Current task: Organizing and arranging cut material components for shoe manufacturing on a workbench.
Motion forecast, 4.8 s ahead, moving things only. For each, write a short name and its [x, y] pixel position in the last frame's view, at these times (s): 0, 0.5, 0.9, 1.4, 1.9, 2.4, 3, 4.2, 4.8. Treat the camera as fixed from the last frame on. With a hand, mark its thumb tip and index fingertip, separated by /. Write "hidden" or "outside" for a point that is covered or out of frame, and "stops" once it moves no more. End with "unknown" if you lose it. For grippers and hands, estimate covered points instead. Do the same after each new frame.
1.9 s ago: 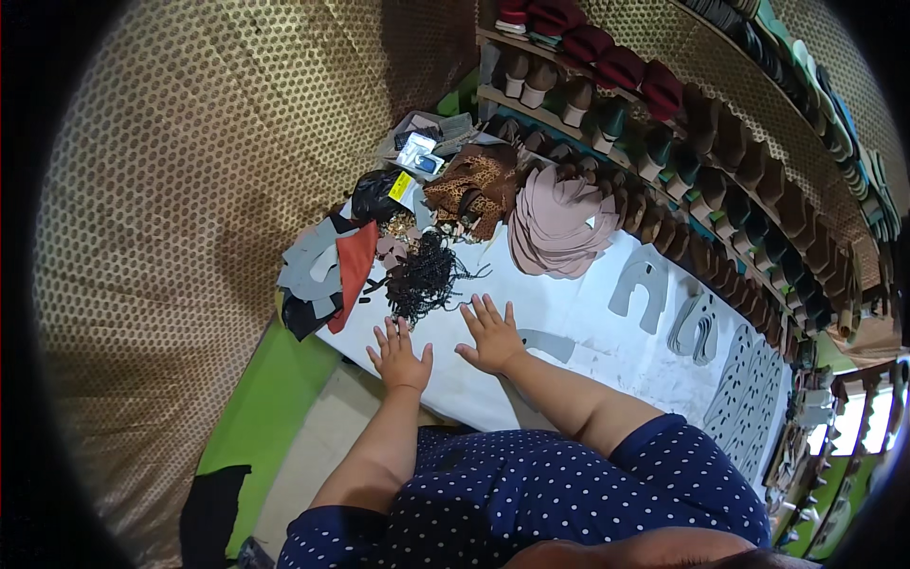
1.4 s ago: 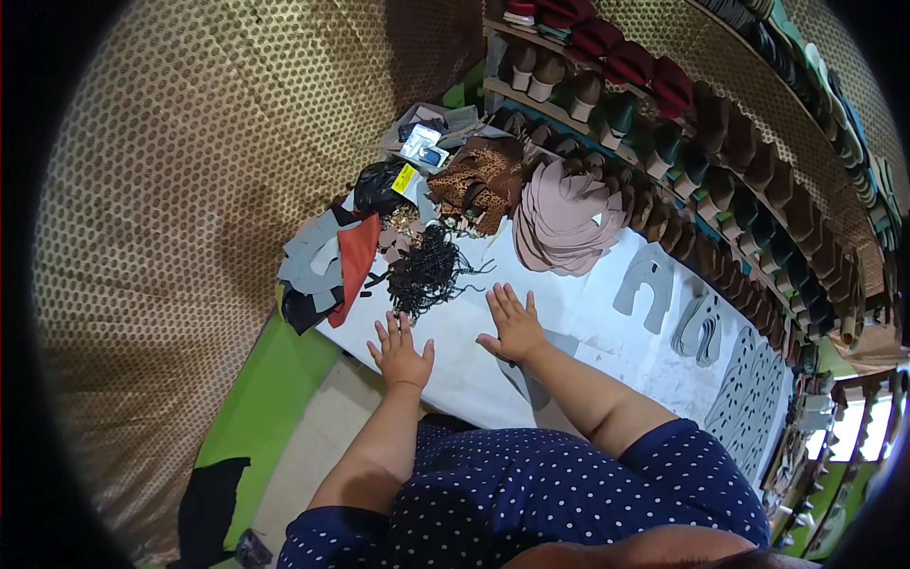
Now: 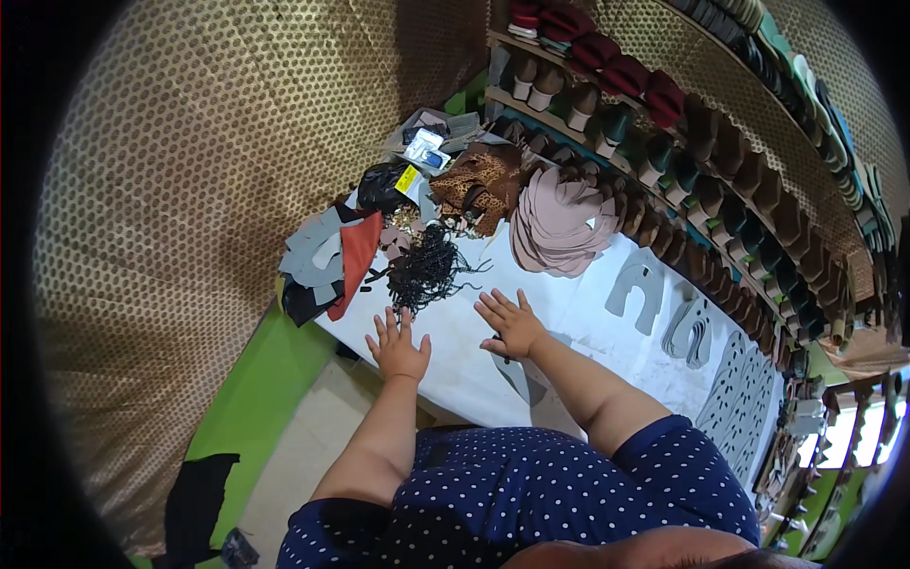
gray U-shaped shoe upper piece: [513, 371] [513, 371] [513, 371] [513, 371] [513, 371] [513, 371] [513, 371] [513, 371] [480, 356]
right hand: [483, 345]/[479, 304] [480, 343]/[477, 303] [474, 341]/[482, 301] [489, 373]/[485, 326] [510, 397]/[500, 352] [507, 389]/[507, 340] [509, 394]/[500, 350] [481, 380]/[486, 332] [498, 365]/[501, 334]

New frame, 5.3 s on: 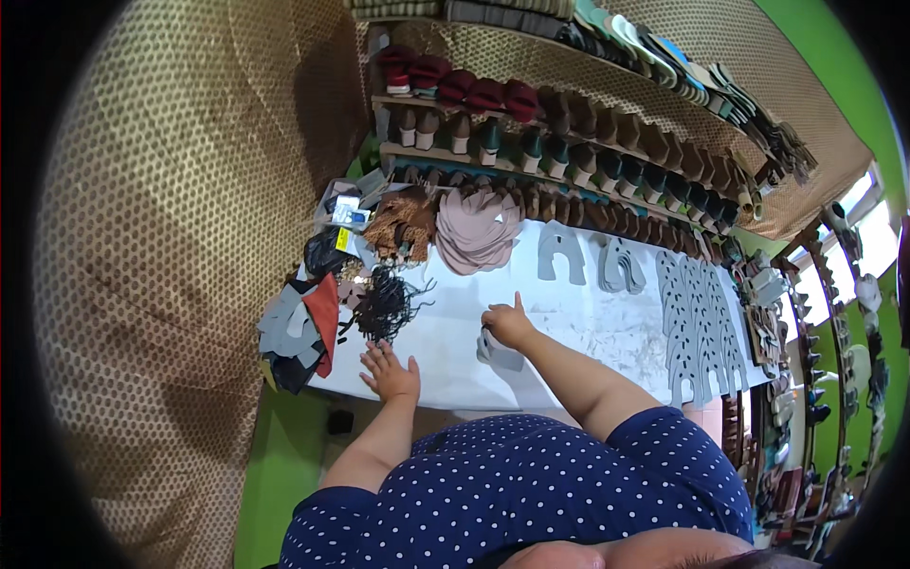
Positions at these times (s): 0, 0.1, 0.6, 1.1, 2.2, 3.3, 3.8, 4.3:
gray U-shaped shoe upper piece: [496, 347] [506, 347] [640, 277] [631, 254] [616, 256] stops
gray U-shaped shoe upper piece: [559, 245] [559, 245] [559, 245] [559, 245] [551, 248] [571, 320] [605, 323] [496, 332]
right hand: [489, 329]/[486, 328] [504, 324]/[501, 322] [632, 281]/[631, 275] [627, 258]/[626, 254] [552, 263]/[556, 251] [574, 323]/[571, 318] [621, 311]/[622, 296] [609, 337]/[609, 330]

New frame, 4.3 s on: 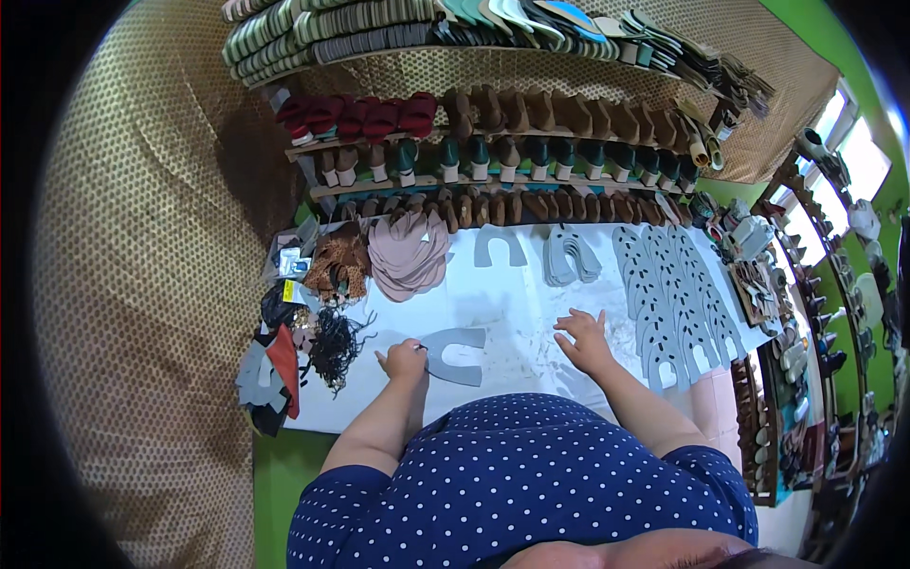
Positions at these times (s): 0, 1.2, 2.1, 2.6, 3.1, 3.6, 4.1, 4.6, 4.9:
gray U-shaped shoe upper piece: [444, 351] [443, 355] [442, 355] [448, 339] [442, 362] [444, 365] [446, 368] stops
left hand: [423, 352]/[419, 348] [315, 373]/[311, 368] [366, 335]/[361, 334] [438, 360]/[434, 359] [414, 366]/[409, 373] [418, 376]/[417, 359] [429, 365]/[423, 363] [437, 362]/[433, 364] [439, 357]/[436, 359]
right hand: [557, 340]/[557, 331] [475, 360]/[476, 354] [458, 352]/[459, 349] [438, 352]/[439, 358] [451, 354]/[453, 352] unknown

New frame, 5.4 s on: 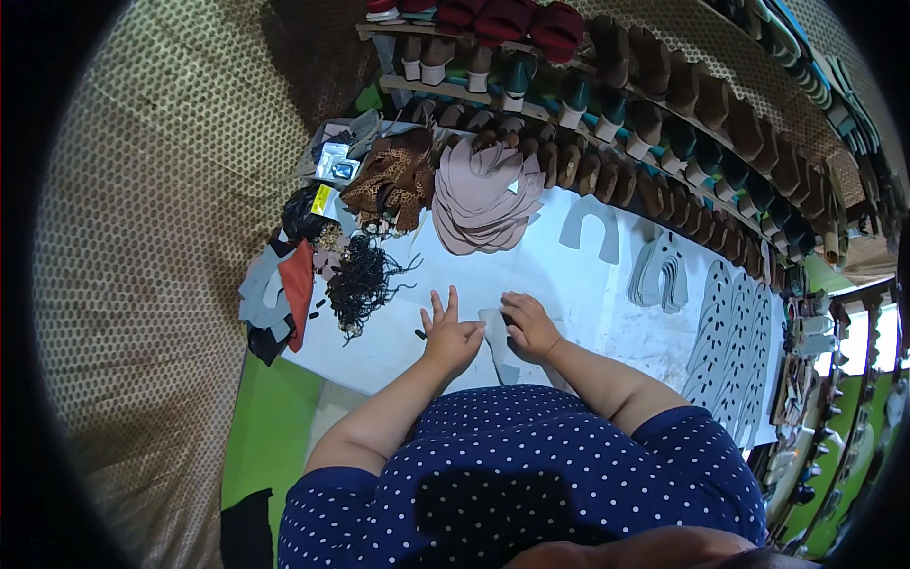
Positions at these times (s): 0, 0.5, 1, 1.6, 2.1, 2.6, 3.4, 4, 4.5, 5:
gray U-shaped shoe upper piece: [496, 339] [496, 343] [491, 341] [485, 337] [488, 339] [480, 339] stops
left hand: [482, 333]/[483, 326] [481, 329]/[479, 328] [475, 329]/[474, 333] [466, 328]/[464, 325] [485, 362]/[480, 321] [473, 354]/[469, 318] [343, 319]/[340, 317] [330, 290]/[328, 282] [329, 284]/[326, 281] [445, 338]/[444, 334]

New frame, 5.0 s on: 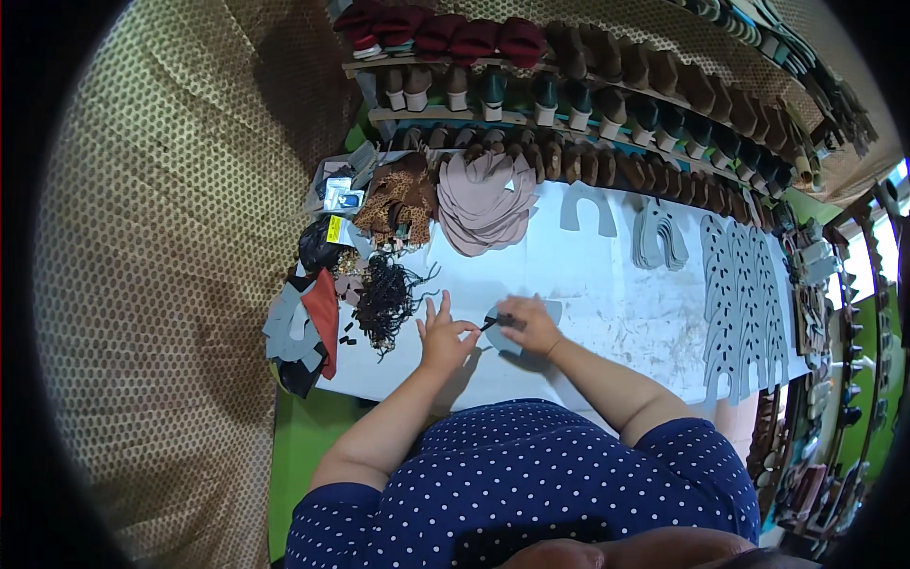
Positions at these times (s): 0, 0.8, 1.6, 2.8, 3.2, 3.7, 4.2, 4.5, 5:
gray U-shaped shoe upper piece: [506, 324] [509, 317] [510, 317] [527, 317] [527, 319] [527, 316] [526, 316] [523, 315] [513, 317]
left hand: [476, 335]/[474, 332] [489, 370]/[490, 330] [493, 332]/[486, 317] [498, 337]/[498, 335] [499, 337]/[498, 334] [499, 332]/[498, 332] [495, 345]/[501, 337] [501, 344]/[499, 340] [488, 328]/[489, 328]
right hand: [504, 331]/[501, 307] [505, 343]/[504, 335] [507, 359]/[505, 336] [508, 362]/[508, 343] [508, 361]/[508, 346] [507, 361]/[508, 346] [508, 360]/[508, 345] [510, 360]/[508, 336] [510, 359]/[511, 330]

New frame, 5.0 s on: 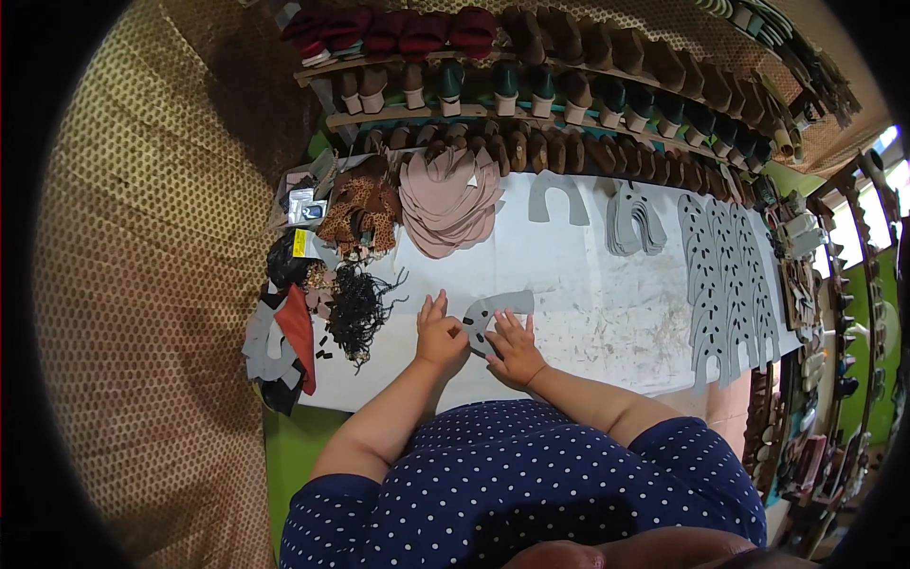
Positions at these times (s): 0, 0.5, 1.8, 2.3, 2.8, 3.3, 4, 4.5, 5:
left hand: [462, 331]/[463, 331] [476, 336]/[476, 331] [473, 331]/[471, 330] [470, 330]/[471, 329] [471, 330]/[471, 326] [469, 325]/[457, 308] [344, 323]/[330, 311] [347, 316]/[341, 314] [328, 331]/[318, 324]

